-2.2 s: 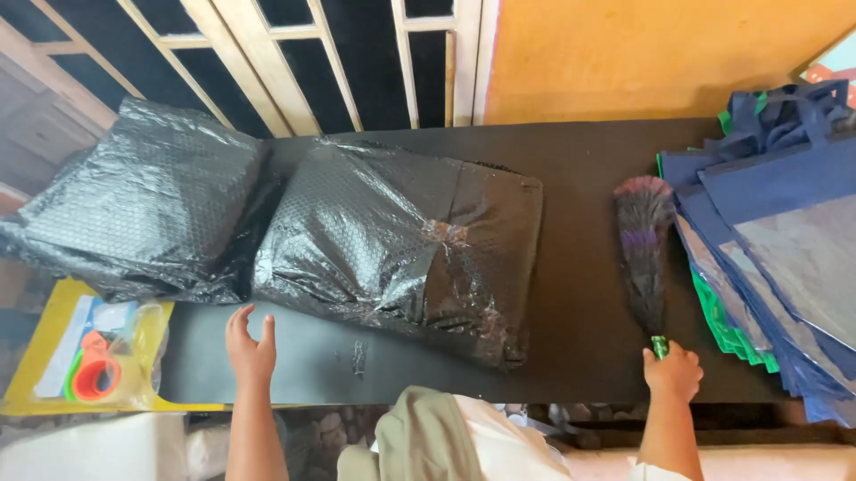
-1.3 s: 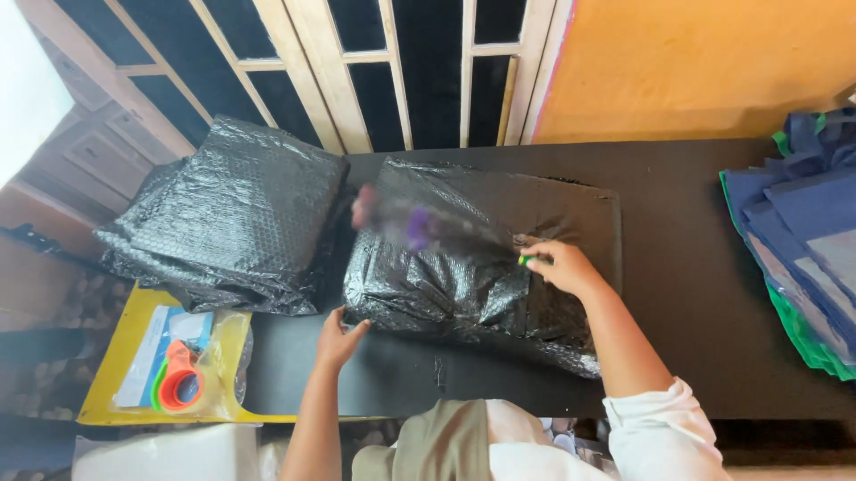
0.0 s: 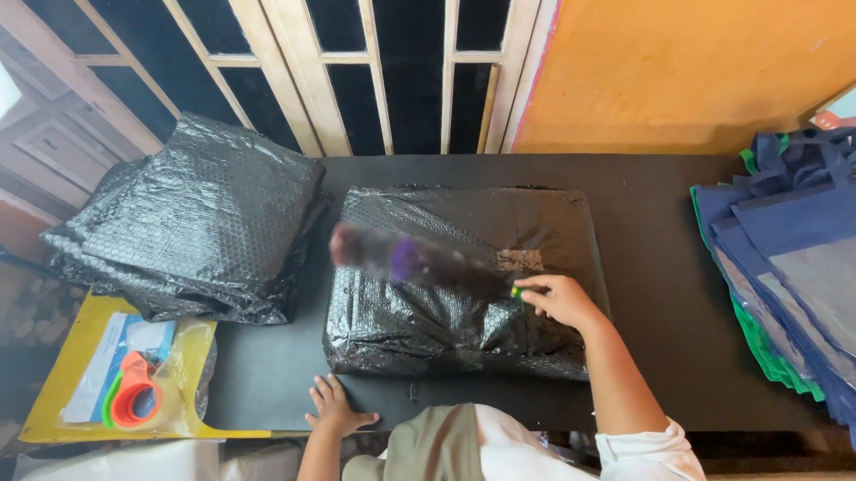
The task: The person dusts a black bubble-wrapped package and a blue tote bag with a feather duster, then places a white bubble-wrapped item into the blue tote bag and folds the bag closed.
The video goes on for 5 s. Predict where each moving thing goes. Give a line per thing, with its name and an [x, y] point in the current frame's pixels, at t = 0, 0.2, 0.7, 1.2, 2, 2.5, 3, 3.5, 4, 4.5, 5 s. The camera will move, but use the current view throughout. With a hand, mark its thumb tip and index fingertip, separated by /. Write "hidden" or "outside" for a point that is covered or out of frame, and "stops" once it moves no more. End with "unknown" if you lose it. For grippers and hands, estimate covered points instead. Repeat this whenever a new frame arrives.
feather duster with green handle: [435, 266] [479, 205] [497, 254] [491, 310] [505, 272] [555, 254] [658, 227] [585, 268] [564, 291] [686, 257] [685, 264]
left hand: [379, 419]/[327, 375] [384, 407]/[329, 377] [385, 409]/[326, 374] [380, 401]/[327, 376] [378, 402]/[326, 377] [378, 403]/[326, 378] [377, 404]/[325, 378] [377, 404]/[325, 377] [312, 370]/[316, 360] [381, 317]/[368, 289] [333, 319]/[324, 320]
right hand: [523, 295]/[514, 287] [538, 273]/[534, 257] [590, 310]/[578, 299] [592, 350]/[575, 342] [592, 335]/[579, 325] [642, 351]/[625, 336] [685, 335]/[680, 321] [650, 360]/[639, 347] [636, 372]/[620, 360] [672, 339]/[676, 330] [623, 330]/[622, 332]

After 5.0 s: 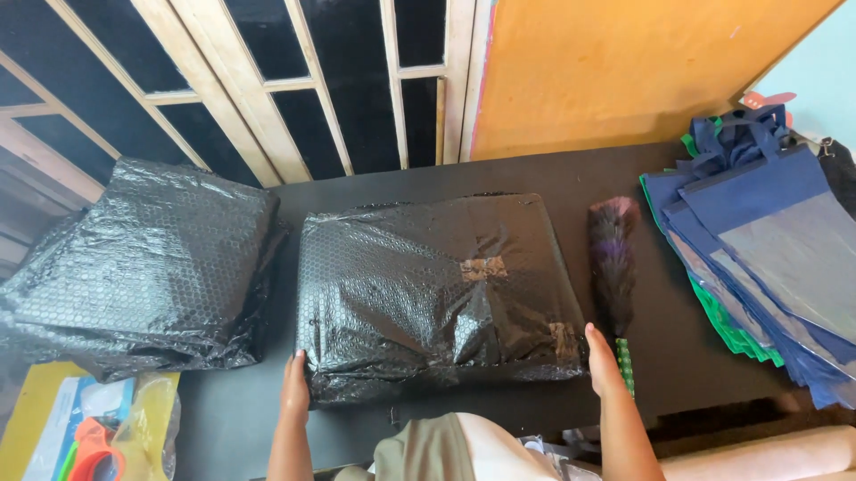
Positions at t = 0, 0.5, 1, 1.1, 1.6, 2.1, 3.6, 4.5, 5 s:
feather duster with green handle: [614, 283] [614, 283] [614, 283] [614, 283] [614, 283] [607, 264] [365, 245] [389, 220] [445, 231]
black bubble-wrapped package: [439, 294] [449, 330] [433, 253] [428, 245] [438, 288] stops
left hand: [301, 353]/[293, 355] [174, 376]/[232, 359] [291, 316]/[277, 301] [308, 304]/[277, 296] [328, 325]/[297, 322] [370, 344]/[349, 315] stops
right hand: [590, 325]/[591, 326] [730, 316]/[680, 302] [558, 294]/[589, 264] [535, 296]/[579, 264] [552, 278]/[571, 278] [618, 351]/[629, 344] [496, 293]/[490, 274] [521, 285]/[514, 265] [554, 294]/[550, 276]

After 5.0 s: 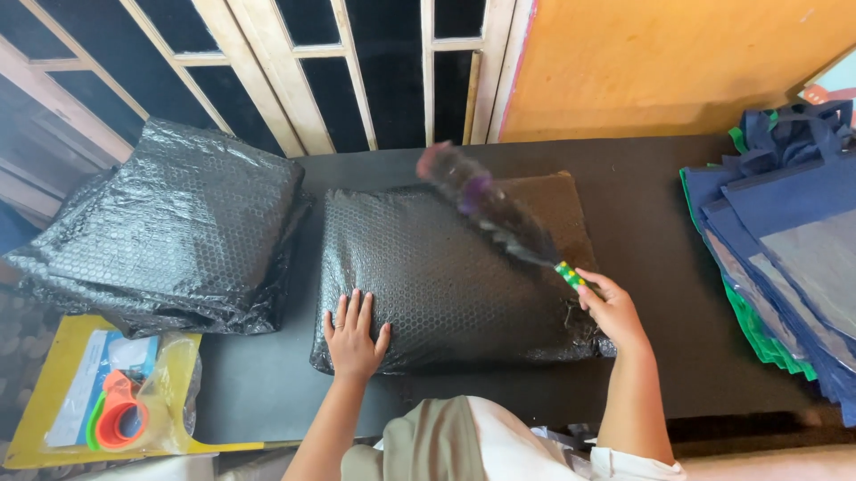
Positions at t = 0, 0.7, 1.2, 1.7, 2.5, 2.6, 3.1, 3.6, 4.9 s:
feather duster with green handle: [500, 216] [499, 217] [458, 286] [530, 232] [552, 263] [528, 299] [601, 227] [555, 265] [650, 268]
right hand: [583, 287]/[581, 268] [582, 287]/[578, 267] [579, 314]/[568, 299] [639, 309]/[628, 290] [671, 338]/[656, 319] [662, 350]/[643, 335] [682, 324]/[677, 304] [663, 334]/[652, 319] [643, 349]/[655, 339]

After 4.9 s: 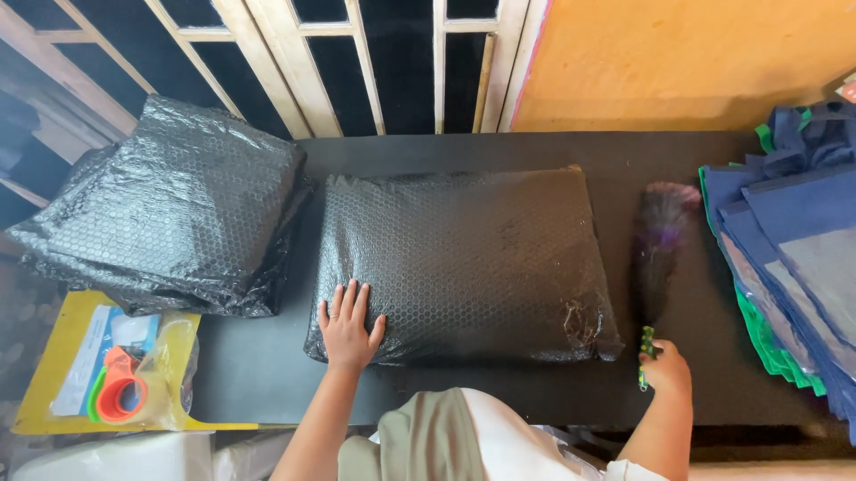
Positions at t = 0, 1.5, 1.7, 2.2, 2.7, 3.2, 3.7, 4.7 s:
black bubble-wrapped package: [459, 267] [464, 284] [468, 296] [458, 350] outside outside outside hidden
left hand: [382, 314]/[366, 285] [359, 313]/[317, 323] [364, 344]/[322, 358] [345, 460]/[308, 461] outside outside outside outside
right hand: [643, 352]/[656, 342] [552, 259]/[584, 255] [555, 256]/[580, 250] [549, 281]/[567, 272] [365, 396]/[368, 365] outside outside [517, 463]/[517, 442]

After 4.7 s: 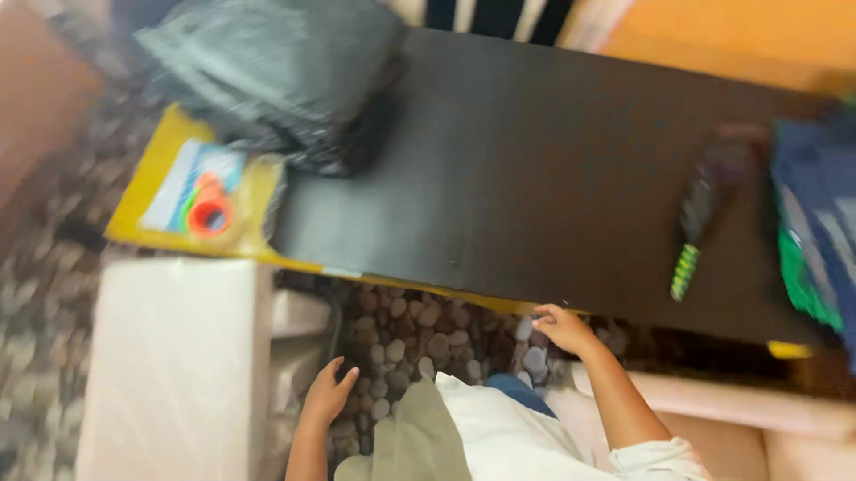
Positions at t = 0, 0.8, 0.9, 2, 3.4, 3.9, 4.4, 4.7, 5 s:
blue tote bag with clear window: [827, 200] [827, 200] [827, 200] [816, 234] [491, 216] [487, 194] [494, 192] [514, 142] [516, 76]
left hand: [355, 369]/[341, 359] [574, 311]/[596, 265] [577, 312]/[598, 260] [619, 307]/[622, 269] [440, 173]/[430, 180] [487, 180]/[465, 177] [479, 131]/[479, 119] [542, 18]/outside outside
right hand: [535, 323]/[535, 312] [635, 463]/[636, 460] [660, 441]/[662, 436] [795, 270]/[790, 283] [550, 199]/[546, 170] [498, 184]/[492, 156] [524, 254]/[564, 211] [526, 231]/[549, 204] [634, 186]/[660, 162]

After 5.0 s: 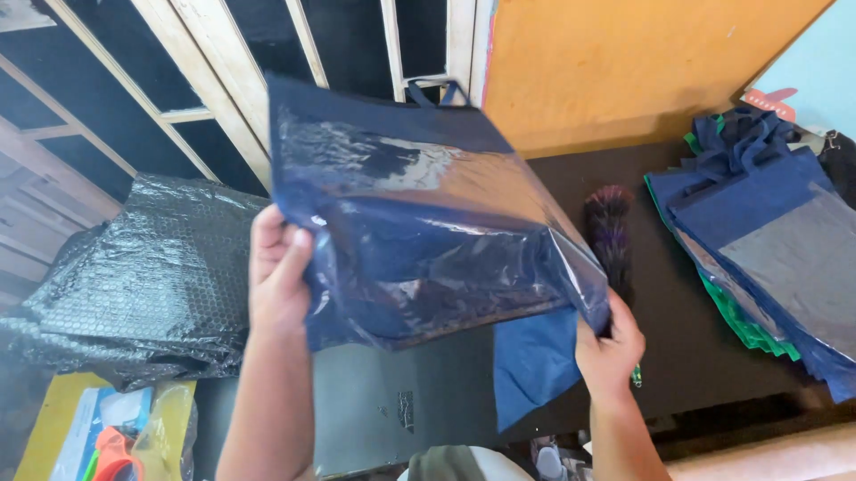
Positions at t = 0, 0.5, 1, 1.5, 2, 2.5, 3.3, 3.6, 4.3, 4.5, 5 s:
feather duster with green handle: [614, 261] [614, 261] [614, 261] [613, 268] [588, 221] [391, 373] [401, 303] [380, 293] [424, 339] [457, 337] [449, 324]
blue tote bag with clear window: [435, 227] [424, 292] [442, 304] stops
left hand: [300, 238]/[290, 211] [265, 354]/[256, 340] [384, 401]/[349, 379] [380, 405]/[324, 396] [380, 403]/[335, 387] [376, 403]/[356, 409] [375, 403]/[342, 384] [376, 400]/[348, 381] [382, 374]/[355, 361] stops
right hand: [584, 312]/[597, 289] [494, 371]/[468, 337] [477, 399]/[474, 369] [623, 332]/[642, 313] [603, 288]/[606, 278] [474, 348]/[460, 345] [475, 319]/[466, 311] [469, 320]/[459, 312] [523, 332]/[510, 328] [541, 334]/[531, 332] [547, 333]/[534, 328]

